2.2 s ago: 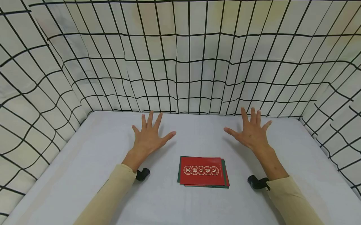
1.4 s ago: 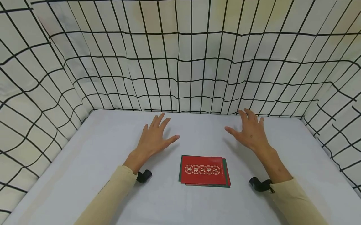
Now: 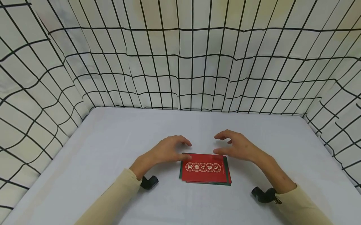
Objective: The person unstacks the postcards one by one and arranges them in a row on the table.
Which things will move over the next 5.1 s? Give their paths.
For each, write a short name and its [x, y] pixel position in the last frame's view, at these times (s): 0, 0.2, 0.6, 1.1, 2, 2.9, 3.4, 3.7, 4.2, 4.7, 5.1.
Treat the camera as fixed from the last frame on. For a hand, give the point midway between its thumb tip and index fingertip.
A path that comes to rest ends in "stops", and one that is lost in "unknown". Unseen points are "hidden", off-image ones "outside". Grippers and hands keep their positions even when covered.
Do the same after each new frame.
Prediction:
red postcard with gold circle lettering: [203, 167] [203, 167] [203, 167] [203, 167] [203, 168] [202, 160] [200, 151] [199, 147] [197, 141] [194, 140] [192, 136]
left hand: [184, 152] [186, 155] [189, 164] [189, 169] [188, 169] [188, 160] [184, 150] [182, 147] [179, 141] [178, 140] [175, 138]
right hand: [208, 145] [206, 148] [204, 158] [204, 165] [206, 172] [204, 165] [203, 158] [202, 153] [205, 142] [204, 136] [203, 133]

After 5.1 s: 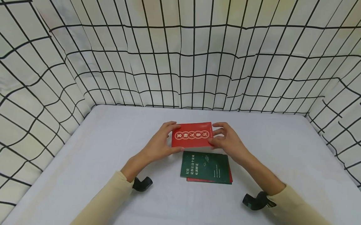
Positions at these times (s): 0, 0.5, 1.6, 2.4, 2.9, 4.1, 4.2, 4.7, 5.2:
red postcard with gold circle lettering: [192, 135] [187, 132] [173, 124] [160, 119] [153, 118] [138, 116] [137, 116] [132, 116] [130, 116]
left hand: [176, 137] [171, 134] [152, 125] [140, 121] [133, 119] [118, 116] [117, 116] [113, 117] [110, 118]
right hand: [203, 132] [199, 129] [185, 125] [173, 122] [164, 122] [149, 123] [148, 123] [144, 124] [140, 125]

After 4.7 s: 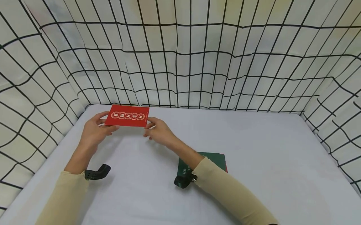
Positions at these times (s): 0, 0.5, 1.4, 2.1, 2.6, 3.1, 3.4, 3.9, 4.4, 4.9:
red postcard with gold circle lettering: [128, 116] [125, 116] [118, 117] [109, 117] [106, 121] [105, 123] [105, 125] [103, 128] stops
left hand: [108, 117] [105, 118] [97, 121] [88, 122] [85, 126] [84, 129] [84, 129] [82, 131] stops
right hand: [140, 124] [136, 125] [128, 124] [118, 128] [113, 132] [112, 133] [112, 134] [111, 137] [112, 138] [121, 137]

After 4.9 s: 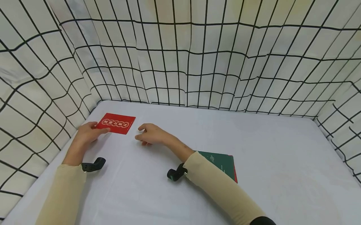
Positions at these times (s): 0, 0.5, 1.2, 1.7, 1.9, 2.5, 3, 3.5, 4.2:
left hand: [94, 127] [95, 127] [123, 117] [147, 123] [154, 126] [168, 136] [177, 144] [185, 149] [191, 161]
right hand: [131, 134] [145, 128] [161, 128] [172, 129] [178, 129] [191, 133] [199, 136] [206, 141] [206, 153]

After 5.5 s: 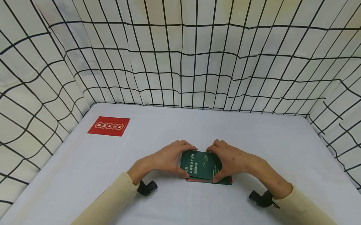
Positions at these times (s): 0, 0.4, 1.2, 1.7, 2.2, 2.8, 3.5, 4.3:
green postcard with small white text: [203, 165] [203, 163] [200, 153] [198, 148] [193, 145] [188, 140] [181, 138] [173, 133]
left hand: [187, 162] [187, 161] [181, 151] [178, 147] [174, 145] [169, 140] [161, 138] [153, 131]
right hand: [202, 166] [201, 165] [198, 154] [196, 150] [193, 148] [191, 143] [185, 142] [178, 137]

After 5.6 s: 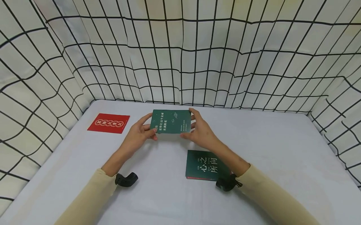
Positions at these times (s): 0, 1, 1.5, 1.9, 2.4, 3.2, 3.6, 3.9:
green postcard with small white text: [171, 122] [164, 121] [162, 120] [158, 122] [153, 123] [147, 124] stops
left hand: [148, 120] [141, 120] [139, 120] [135, 123] [130, 124] [125, 125] stops
right hand: [178, 122] [173, 122] [170, 122] [167, 124] [161, 127] [156, 127] stops

